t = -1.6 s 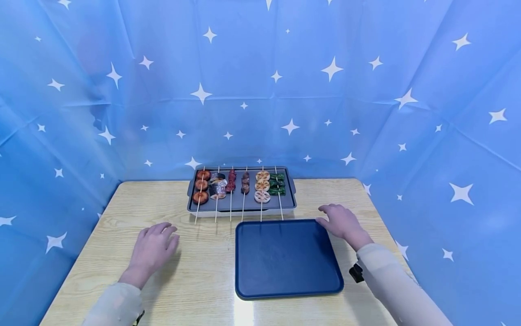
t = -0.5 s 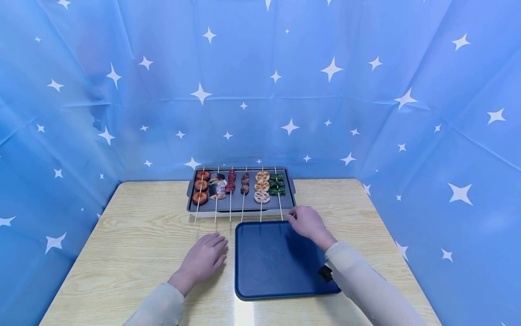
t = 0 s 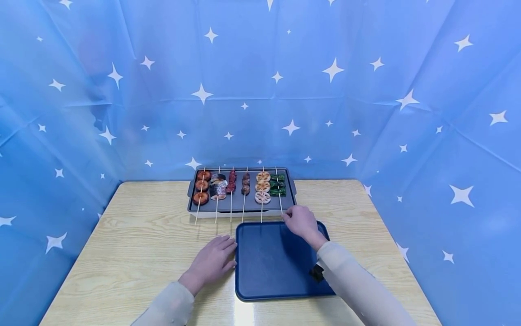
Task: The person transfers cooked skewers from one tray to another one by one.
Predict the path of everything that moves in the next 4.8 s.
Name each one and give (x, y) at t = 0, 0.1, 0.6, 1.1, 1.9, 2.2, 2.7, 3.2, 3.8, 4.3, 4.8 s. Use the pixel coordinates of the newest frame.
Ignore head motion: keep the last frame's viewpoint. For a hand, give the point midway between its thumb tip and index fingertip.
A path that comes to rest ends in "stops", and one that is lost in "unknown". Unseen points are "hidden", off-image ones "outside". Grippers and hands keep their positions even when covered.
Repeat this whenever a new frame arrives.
green pepper skewer: (278, 189) (278, 189) (278, 189) (279, 189) (281, 189) (285, 188) (299, 191) (313, 204) (314, 231) (316, 240) (317, 242)
right hand: (291, 220) (290, 220) (289, 218) (290, 218) (296, 220) (301, 222) (318, 229) (331, 243) (338, 272) (341, 285) (343, 285)

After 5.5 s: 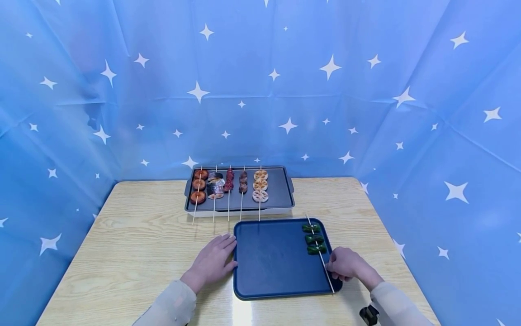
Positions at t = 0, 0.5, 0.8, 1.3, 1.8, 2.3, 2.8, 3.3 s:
right hand: (337, 271) (327, 250) (306, 239) (278, 226) (267, 220) stops

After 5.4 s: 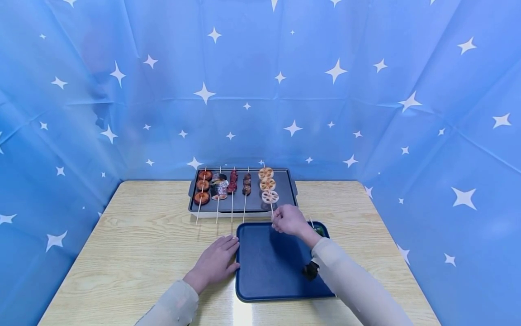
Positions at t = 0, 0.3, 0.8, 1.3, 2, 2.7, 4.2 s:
lotus root skewer: (269, 188) (275, 188) (289, 189) (304, 195) (314, 216) (308, 238) (301, 246)
right hand: (280, 221) (287, 223) (299, 224) (315, 231) (329, 252) (327, 276) (320, 286)

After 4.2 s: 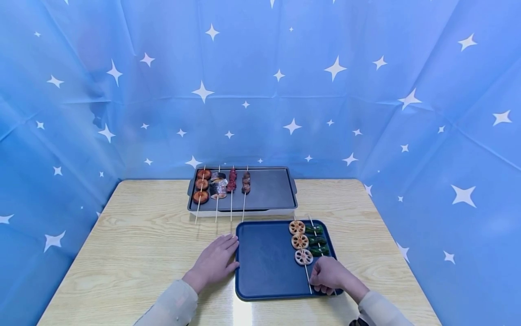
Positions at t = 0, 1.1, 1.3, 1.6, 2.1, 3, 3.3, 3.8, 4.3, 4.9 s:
lotus root skewer: (300, 245) (295, 234) stops
brown meat skewer: (246, 189) (246, 189) (246, 189) (246, 189) (246, 189) (246, 189) (246, 190) (247, 190) (251, 188) (261, 190)
right hand: (320, 284) (283, 236) (272, 231) (260, 223) (251, 218) (248, 219) (249, 218) (252, 219) (260, 221) (270, 226)

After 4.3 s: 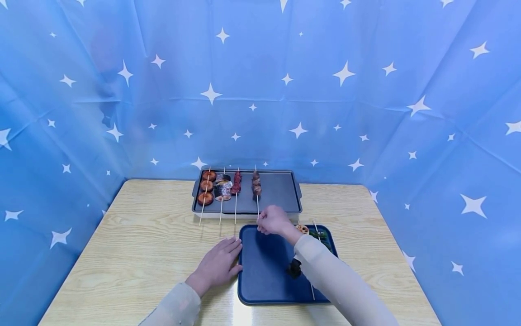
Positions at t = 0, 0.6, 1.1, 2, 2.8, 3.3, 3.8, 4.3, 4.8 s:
brown meat skewer: (256, 191) (266, 193) (275, 199) (283, 217) (289, 242) (293, 249) stops
right hand: (264, 224) (274, 230) (284, 238) (296, 260) (308, 287) (313, 299) (308, 298) (303, 291) (303, 291)

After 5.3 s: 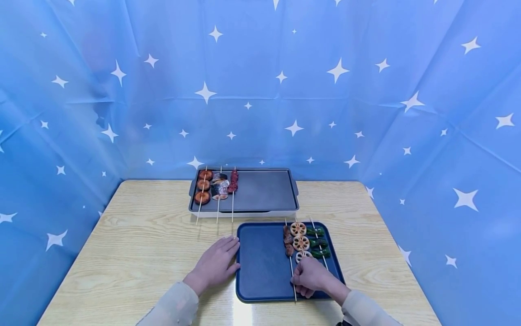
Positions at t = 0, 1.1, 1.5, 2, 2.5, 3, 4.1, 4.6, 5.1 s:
red meat skewer: (233, 188) (233, 188) (233, 188) (233, 188) (233, 188) (233, 188) (234, 188) (239, 184) (249, 182)
right hand: (301, 285) (294, 250) (299, 234) (337, 231) (336, 249) stops

